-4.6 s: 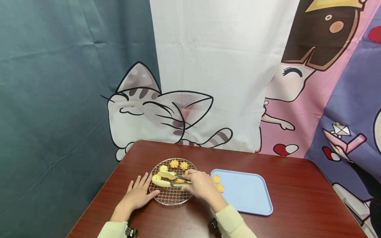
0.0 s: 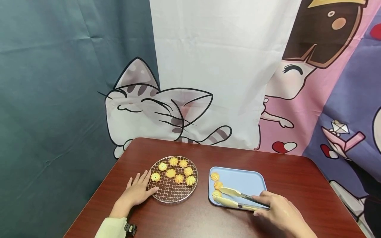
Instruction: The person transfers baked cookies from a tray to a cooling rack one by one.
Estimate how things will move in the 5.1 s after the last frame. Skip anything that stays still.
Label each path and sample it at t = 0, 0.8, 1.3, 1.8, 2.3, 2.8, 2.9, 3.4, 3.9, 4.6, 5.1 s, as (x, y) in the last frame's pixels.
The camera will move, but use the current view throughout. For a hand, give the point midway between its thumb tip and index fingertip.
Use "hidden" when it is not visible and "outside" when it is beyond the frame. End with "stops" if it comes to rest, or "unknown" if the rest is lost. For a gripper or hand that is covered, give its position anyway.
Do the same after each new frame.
metal tongs with cream tips: (242, 200) (241, 200) (241, 198) (241, 197) (240, 197) (239, 198) (240, 198) (240, 196) (236, 192) (225, 188) (213, 187)
pale yellow swirl cookie: (217, 195) (217, 195) (217, 195) (217, 195) (217, 195) (217, 195) (217, 195) (217, 192) (212, 189) (200, 185) (189, 186)
right hand: (252, 209) (252, 208) (251, 204) (252, 203) (249, 203) (250, 203) (250, 203) (251, 201) (247, 198) (233, 194) (221, 192)

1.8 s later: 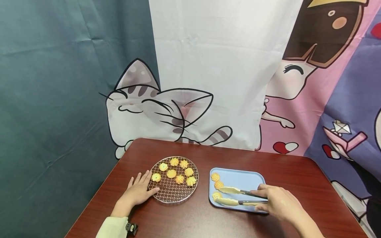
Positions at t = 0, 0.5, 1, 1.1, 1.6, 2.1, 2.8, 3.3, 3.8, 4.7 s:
metal tongs with cream tips: (242, 198) (240, 198) (240, 198) (240, 198) (240, 196) (237, 193) (225, 189) (213, 188) (204, 186) (192, 184)
pale yellow swirl cookie: (217, 196) (217, 196) (217, 195) (217, 195) (217, 193) (212, 189) (200, 186) (189, 186) (181, 187) (170, 184)
right hand: (252, 203) (249, 204) (250, 204) (251, 204) (251, 202) (247, 198) (234, 194) (221, 193) (212, 191) (200, 187)

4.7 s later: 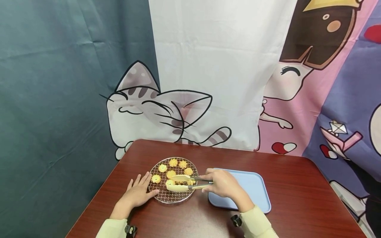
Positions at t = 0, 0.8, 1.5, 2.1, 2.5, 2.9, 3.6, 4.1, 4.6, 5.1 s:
metal tongs with cream tips: (192, 183) (187, 182) (186, 182) (186, 181) (191, 179) (203, 178) (222, 180) (236, 187) (242, 189) (243, 191)
right hand: (200, 186) (193, 185) (190, 184) (191, 184) (197, 183) (209, 182) (229, 186) (244, 193) (250, 197) (252, 198)

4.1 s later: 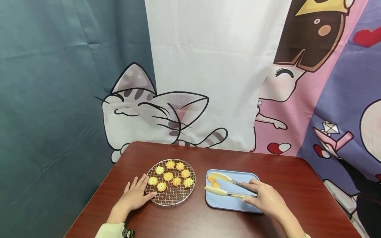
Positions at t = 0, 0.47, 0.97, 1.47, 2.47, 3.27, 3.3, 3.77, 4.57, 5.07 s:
metal tongs with cream tips: (233, 188) (239, 190) (240, 191) (239, 192) (238, 191) (231, 190) (231, 190) (225, 189) (204, 188) (193, 187)
golden swirl cookie: (215, 186) (215, 186) (215, 186) (215, 186) (217, 185) (208, 184) (208, 184) (202, 185) (180, 187) (169, 187)
right hand: (241, 194) (247, 197) (249, 198) (247, 198) (247, 198) (239, 197) (239, 197) (233, 196) (212, 193) (200, 191)

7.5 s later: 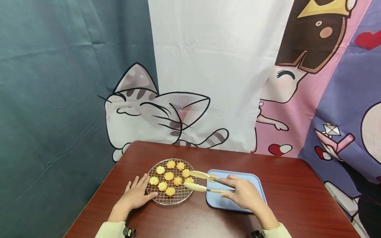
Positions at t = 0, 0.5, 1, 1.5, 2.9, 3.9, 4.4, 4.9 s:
metal tongs with cream tips: (211, 184) (224, 183) (231, 185) (234, 186) (234, 184) (230, 184) (224, 185) (216, 187)
golden swirl cookie: (213, 177) (213, 177) (213, 177) (213, 177) (214, 176) (209, 176) (202, 178) (193, 182)
right hand: (219, 189) (232, 189) (240, 191) (243, 191) (242, 190) (238, 191) (232, 191) (224, 193)

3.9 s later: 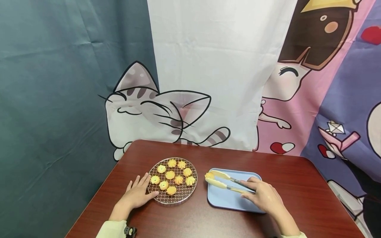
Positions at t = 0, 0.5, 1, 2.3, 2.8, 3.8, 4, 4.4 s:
metal tongs with cream tips: (232, 184) (225, 185) (217, 187) (204, 193) (204, 193) (213, 187) (213, 186) (220, 183)
golden swirl cookie: (210, 176) (202, 178) (194, 182) (182, 190) stops
right hand: (240, 190) (233, 191) (225, 193) (211, 197) (212, 196) (221, 192) (222, 191) (229, 188)

